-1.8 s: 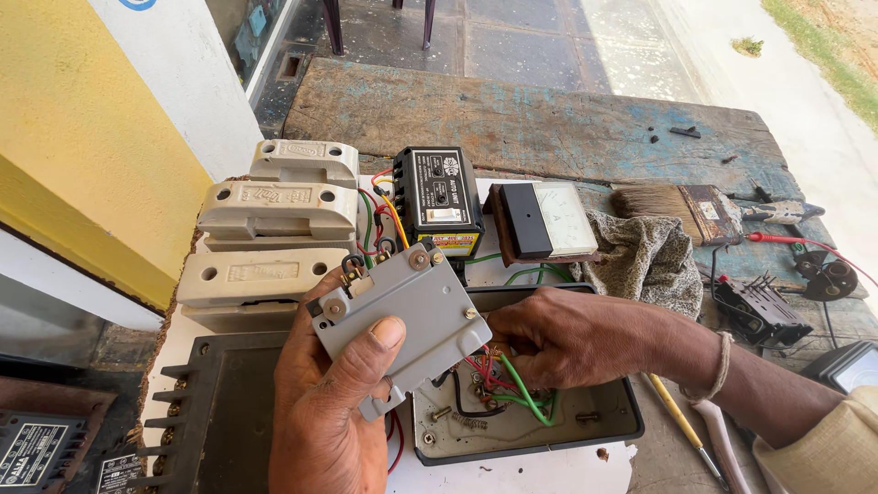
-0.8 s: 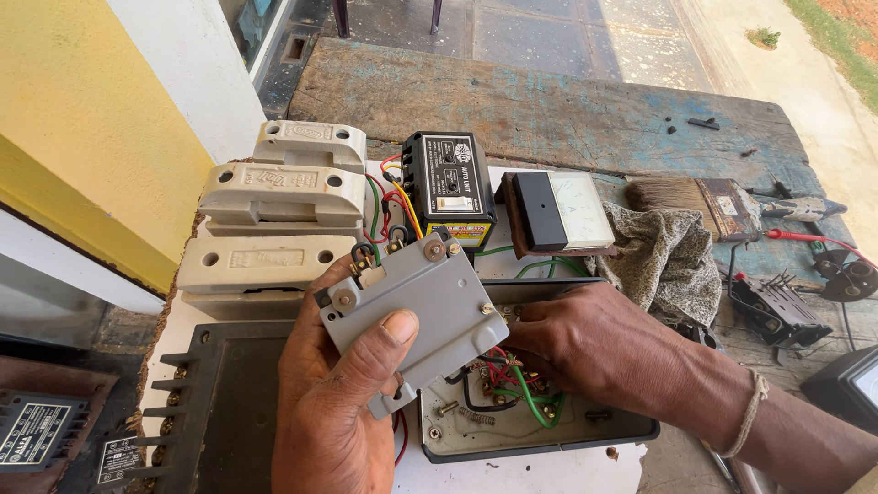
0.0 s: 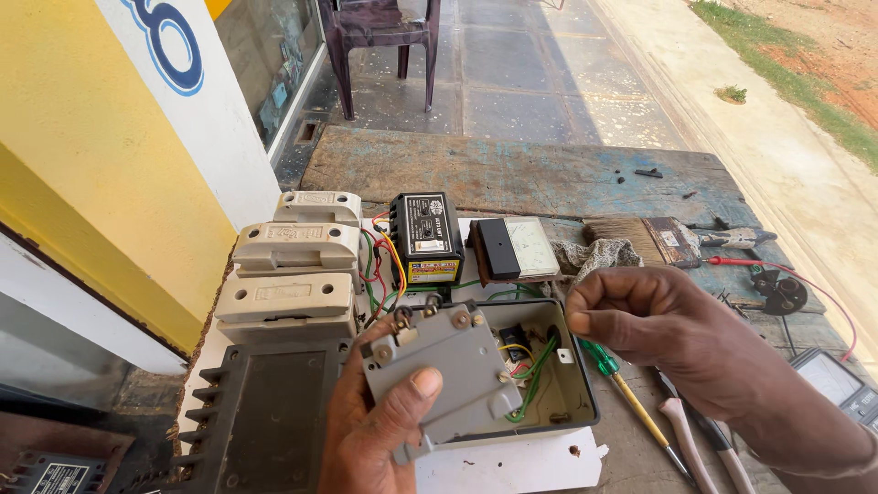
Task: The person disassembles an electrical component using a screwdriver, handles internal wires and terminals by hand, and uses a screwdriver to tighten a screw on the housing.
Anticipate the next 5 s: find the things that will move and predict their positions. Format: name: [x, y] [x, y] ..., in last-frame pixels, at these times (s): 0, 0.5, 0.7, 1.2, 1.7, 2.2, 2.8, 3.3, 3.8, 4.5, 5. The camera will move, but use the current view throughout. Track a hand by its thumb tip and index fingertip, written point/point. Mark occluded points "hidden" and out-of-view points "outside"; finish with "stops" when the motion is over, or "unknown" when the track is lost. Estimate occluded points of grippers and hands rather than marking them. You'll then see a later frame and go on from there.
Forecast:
grey and black contactor block: [439, 377] outside outside outside outside outside outside outside outside outside outside
left hand: [418, 375]/[411, 316] outside outside outside outside outside outside outside outside outside outside
right hand: [579, 321]/[577, 331] outside outside outside outside outside outside outside outside outside outside

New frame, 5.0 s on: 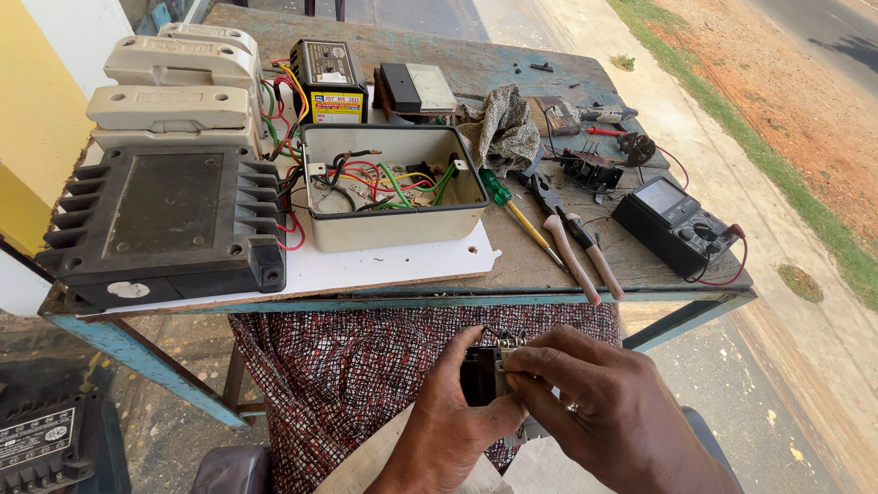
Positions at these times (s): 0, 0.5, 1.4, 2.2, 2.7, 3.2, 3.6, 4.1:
left hand: [521, 398]/[479, 340] [526, 406]/[470, 337] [516, 401]/[486, 340] [526, 413]/[521, 355] [524, 416]/[520, 361] [524, 412]/[506, 350] [526, 415]/[524, 355] [523, 411]/[518, 352]

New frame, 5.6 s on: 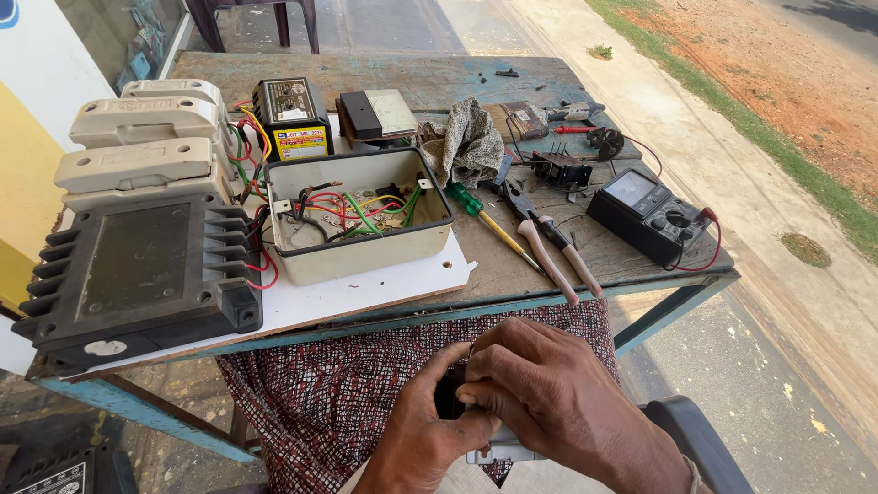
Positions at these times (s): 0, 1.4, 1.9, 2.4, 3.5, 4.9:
grey and black contactor block: [469, 401] [463, 395] [464, 388] [483, 314] [504, 254] [538, 230]
green-handled screwdriver with yellow shaft: [491, 224] [491, 224] [491, 224] [491, 224] [491, 224] [611, 224]
left hand: [488, 421]/[488, 353] [492, 417]/[488, 356] [490, 408]/[469, 342] [513, 337]/[492, 275] [530, 279]/[514, 228] [538, 264]/[525, 187]
right hand: [471, 406]/[474, 384] [484, 413]/[474, 379] [487, 399]/[475, 370] [508, 324]/[502, 295] [532, 264]/[535, 242] [617, 233]/[599, 226]

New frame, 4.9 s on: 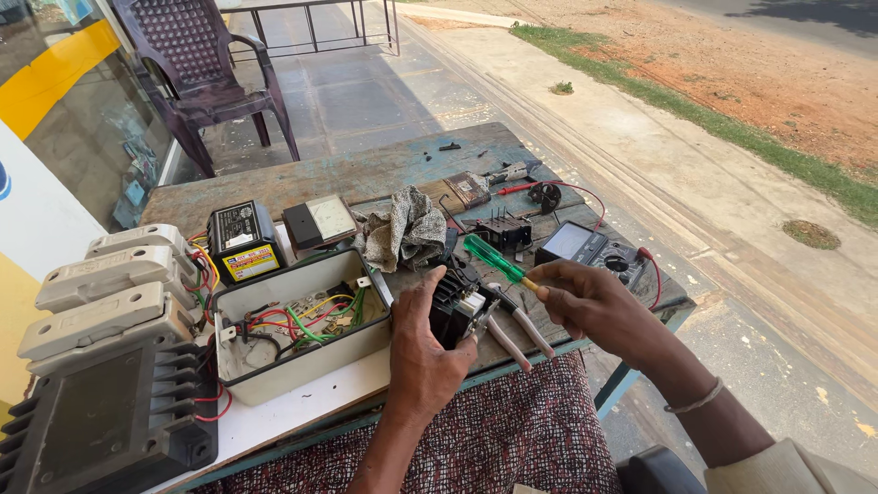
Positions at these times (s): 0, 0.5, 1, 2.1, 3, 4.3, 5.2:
green-handled screwdriver with yellow shaft: [530, 285] [538, 317] [534, 331] [393, 411] [415, 403] [441, 359] [490, 270]
pliers with pale pink handles: [506, 316] [506, 316] [506, 316] [506, 316] [506, 316] [504, 298] [572, 313]
left hand: [471, 337]/[442, 267] [465, 327]/[424, 261] [481, 342]/[416, 269] [303, 276]/[336, 314] [330, 272]/[365, 306] [445, 362]/[443, 331] [443, 294]/[397, 256]
right hand: [538, 292]/[528, 284] [543, 325]/[532, 323] [538, 332]/[523, 326] [409, 408]/[415, 443] [429, 409]/[426, 429] [498, 323]/[527, 306] [562, 309]/[540, 314]

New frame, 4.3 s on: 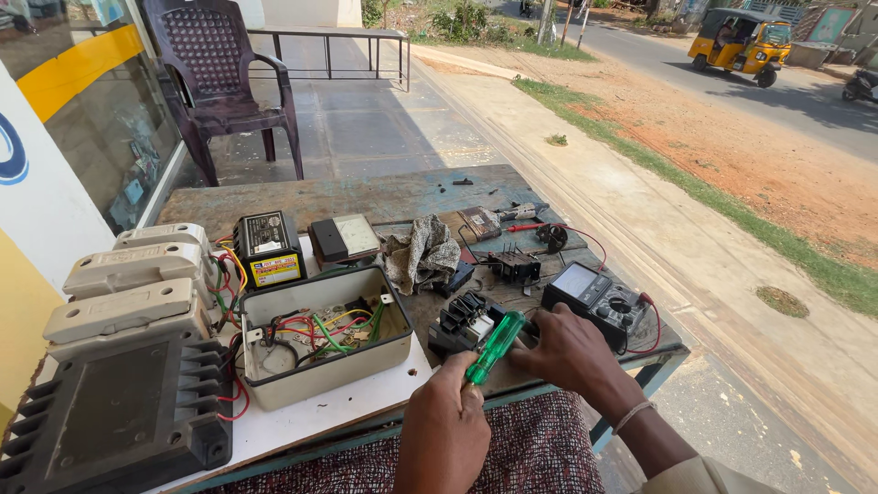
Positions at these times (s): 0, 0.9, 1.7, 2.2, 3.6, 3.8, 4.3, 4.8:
green-handled screwdriver with yellow shaft: [469, 383] [519, 305] [516, 290] [518, 290] [513, 301] [513, 301] [517, 278] [566, 293]
pliers with pale pink handles: [532, 332] [602, 354] [605, 334] [556, 353] [563, 314] [579, 356] stops
left hand: [474, 386]/[472, 357] [496, 319]/[461, 279] [492, 250]/[515, 281] [516, 262]/[521, 302] [497, 265]/[504, 305] [498, 265]/[499, 309] [492, 240]/[508, 257] [570, 302]/[558, 306]
right hand: [516, 356]/[544, 344] [584, 349]/[561, 352] [572, 340]/[565, 345] [536, 364]/[549, 324] [546, 344]/[562, 325] [525, 341]/[542, 306] [558, 297]/[562, 296] [604, 311]/[591, 289]

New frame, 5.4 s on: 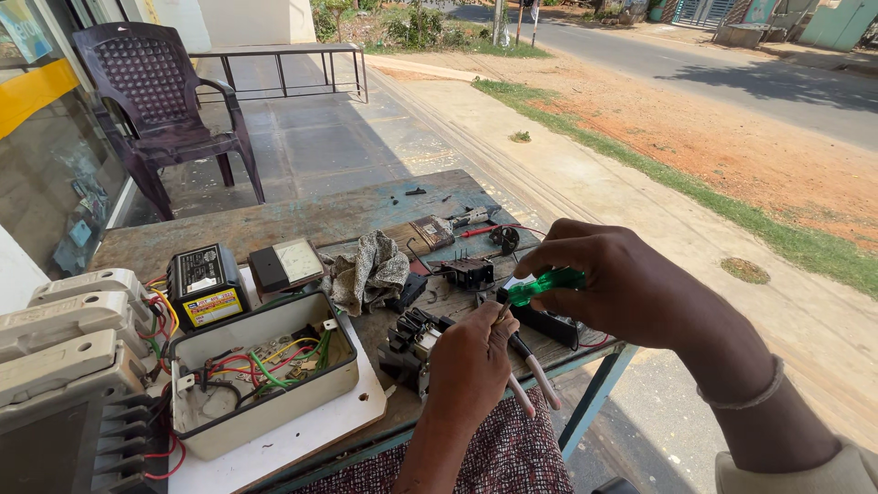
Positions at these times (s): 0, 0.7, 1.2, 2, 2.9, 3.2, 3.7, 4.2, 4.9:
grey and black contactor block: [412, 349] [412, 349] [412, 349] [412, 349] [412, 349] [412, 349] [412, 349] [436, 357] [431, 359]
green-handled screwdriver with yellow shaft: [508, 302] [510, 325] [511, 316] [499, 317] [493, 315] [531, 362] [533, 421] [515, 437] [517, 430]
left hand: [515, 317]/[509, 321] [517, 331]/[506, 347] [508, 321]/[510, 323] [502, 324]/[501, 330] [499, 335]/[506, 326] [523, 393]/[521, 368] [438, 405]/[384, 348] [434, 383]/[393, 340] [434, 381]/[395, 338]
right hand: [529, 300]/[511, 266] [531, 232]/[535, 272] [528, 229]/[532, 269] [525, 225]/[513, 269] [518, 246]/[520, 282] [580, 309]/[559, 327] [580, 448]/[562, 448] [543, 453]/[538, 468] [544, 443]/[534, 451]

